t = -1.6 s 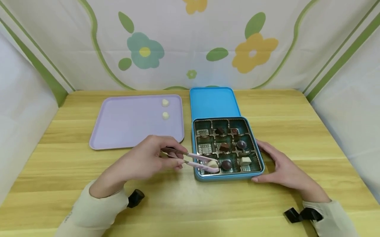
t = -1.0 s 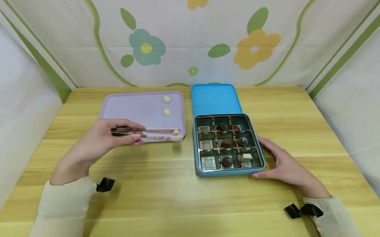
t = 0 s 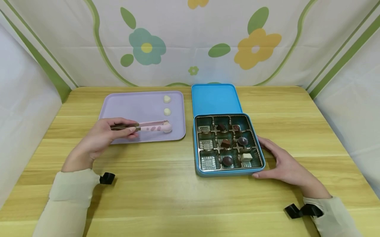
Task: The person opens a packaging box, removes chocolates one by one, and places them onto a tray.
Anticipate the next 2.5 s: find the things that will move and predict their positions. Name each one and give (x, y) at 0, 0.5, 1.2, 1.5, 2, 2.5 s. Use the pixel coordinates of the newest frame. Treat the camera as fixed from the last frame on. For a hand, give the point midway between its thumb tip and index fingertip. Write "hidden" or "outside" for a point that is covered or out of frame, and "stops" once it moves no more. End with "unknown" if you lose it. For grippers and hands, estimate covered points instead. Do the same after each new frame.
pink tongs: (144, 126) (145, 125) (143, 119) (140, 113) (145, 112) (188, 118)
left hand: (134, 128) (134, 126) (132, 122) (130, 118) (137, 117) (180, 119)

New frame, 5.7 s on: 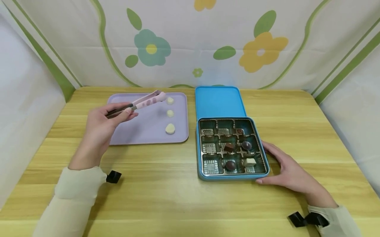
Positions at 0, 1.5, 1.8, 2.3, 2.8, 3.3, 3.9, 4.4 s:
pink tongs: (139, 104) (131, 108) (134, 106) (131, 107) (128, 108) (124, 105) (177, 119) (210, 140)
left hand: (131, 107) (123, 111) (125, 110) (124, 111) (120, 111) (117, 108) (169, 124) (203, 142)

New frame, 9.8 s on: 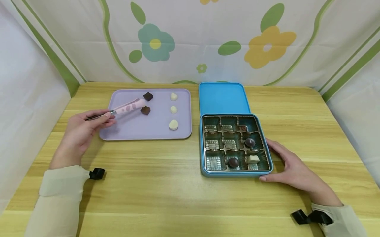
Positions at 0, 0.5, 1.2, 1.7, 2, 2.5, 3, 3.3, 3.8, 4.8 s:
pink tongs: (119, 110) (125, 108) (181, 122) (213, 147) (219, 154) (226, 155) (227, 157) (227, 157) (227, 158) (214, 142)
dark round chocolate: (233, 162) (233, 162) (233, 162) (233, 162) (233, 162) (233, 162) (233, 162) (233, 162) (234, 161) (233, 149)
left hand: (108, 113) (115, 111) (170, 125) (203, 150) (212, 155) (222, 156) (226, 159) (226, 161) (225, 160) (208, 143)

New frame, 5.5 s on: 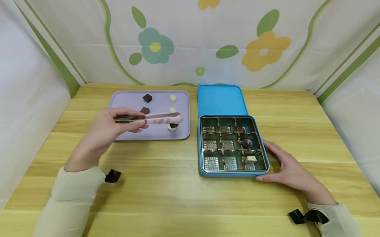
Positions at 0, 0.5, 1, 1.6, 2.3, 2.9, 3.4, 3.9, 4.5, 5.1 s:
pink tongs: (150, 118) (123, 119) (124, 122) (123, 126) (116, 127) (120, 122) (120, 125) (120, 124) (122, 121) (116, 122)
dark round chocolate: (174, 124) (145, 124) (147, 128) (144, 129) (141, 127) (145, 122) (146, 125) (146, 124) (145, 123) (142, 123)
left hand: (143, 120) (113, 121) (115, 125) (114, 127) (107, 126) (112, 123) (111, 125) (111, 125) (115, 122) (107, 123)

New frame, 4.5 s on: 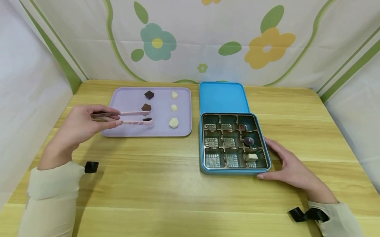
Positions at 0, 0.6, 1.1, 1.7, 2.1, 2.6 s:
pink tongs: (125, 118) (118, 119) (121, 118) (123, 120) (162, 114) (212, 114)
left hand: (117, 119) (109, 120) (113, 118) (116, 121) (153, 116) (206, 114)

